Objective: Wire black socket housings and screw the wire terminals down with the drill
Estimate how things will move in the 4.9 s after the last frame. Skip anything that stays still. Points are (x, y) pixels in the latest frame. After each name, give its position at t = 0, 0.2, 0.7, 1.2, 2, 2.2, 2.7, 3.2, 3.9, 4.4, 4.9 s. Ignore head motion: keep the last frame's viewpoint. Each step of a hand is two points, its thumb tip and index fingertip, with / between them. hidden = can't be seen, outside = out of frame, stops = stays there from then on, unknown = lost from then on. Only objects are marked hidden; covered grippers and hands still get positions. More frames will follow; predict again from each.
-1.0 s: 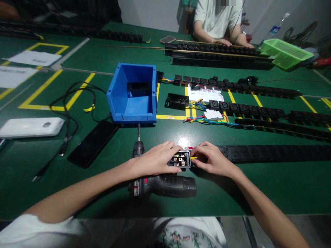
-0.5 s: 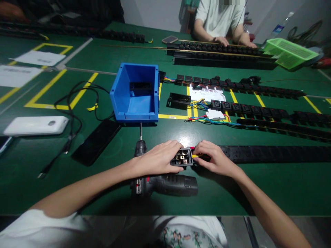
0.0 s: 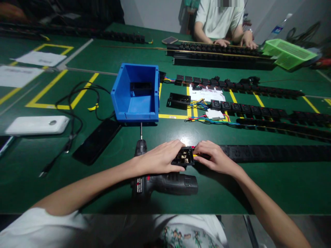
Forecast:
left hand: (186, 170)/(187, 153) (185, 171)/(187, 152) (184, 168)/(186, 148) (186, 169)/(188, 151) (185, 168)/(187, 150) (185, 168)/(187, 150) (185, 167)/(187, 148) (181, 166)/(183, 144) (180, 163)/(179, 148) stops

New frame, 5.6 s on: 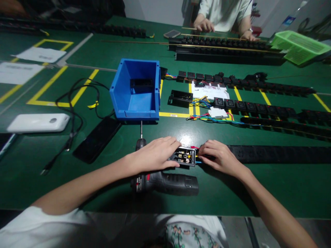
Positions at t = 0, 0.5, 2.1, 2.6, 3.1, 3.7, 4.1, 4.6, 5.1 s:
left hand: (180, 165)/(181, 148) (180, 166)/(180, 149) (178, 166)/(179, 149) (178, 166)/(179, 149) (180, 166)/(179, 149) (181, 167)/(181, 150) (189, 160)/(190, 144) (203, 154)/(200, 152) (181, 144)/(179, 145)
right hand: (201, 158)/(200, 157) (195, 145)/(191, 140) (138, 107)/(146, 106) unknown

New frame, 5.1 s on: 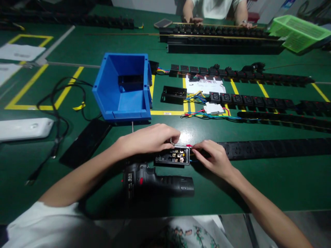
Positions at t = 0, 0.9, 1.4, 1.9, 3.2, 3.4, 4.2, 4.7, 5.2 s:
black cordless drill: (148, 180) (148, 180) (148, 180) (148, 180) (148, 180) (148, 180) (144, 182) (144, 186) (191, 183)
right hand: (195, 153)/(194, 151) (193, 158)/(194, 156) (193, 158)/(194, 157) (193, 159)/(192, 157) (193, 158)/(194, 156) (194, 156)/(194, 155) (152, 199)/(142, 181) (155, 200)/(133, 172) unknown

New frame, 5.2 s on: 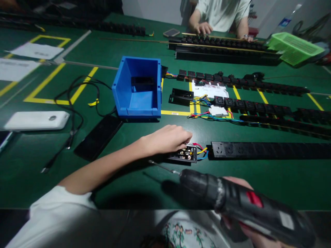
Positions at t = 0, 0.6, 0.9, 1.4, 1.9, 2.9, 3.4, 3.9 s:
black cordless drill: (200, 178) (254, 175) stops
left hand: (184, 144)/(183, 144) (188, 141)/(191, 141) (188, 139)/(194, 139) (190, 138)/(196, 136) (189, 137)/(196, 135) (192, 139)/(194, 139) stops

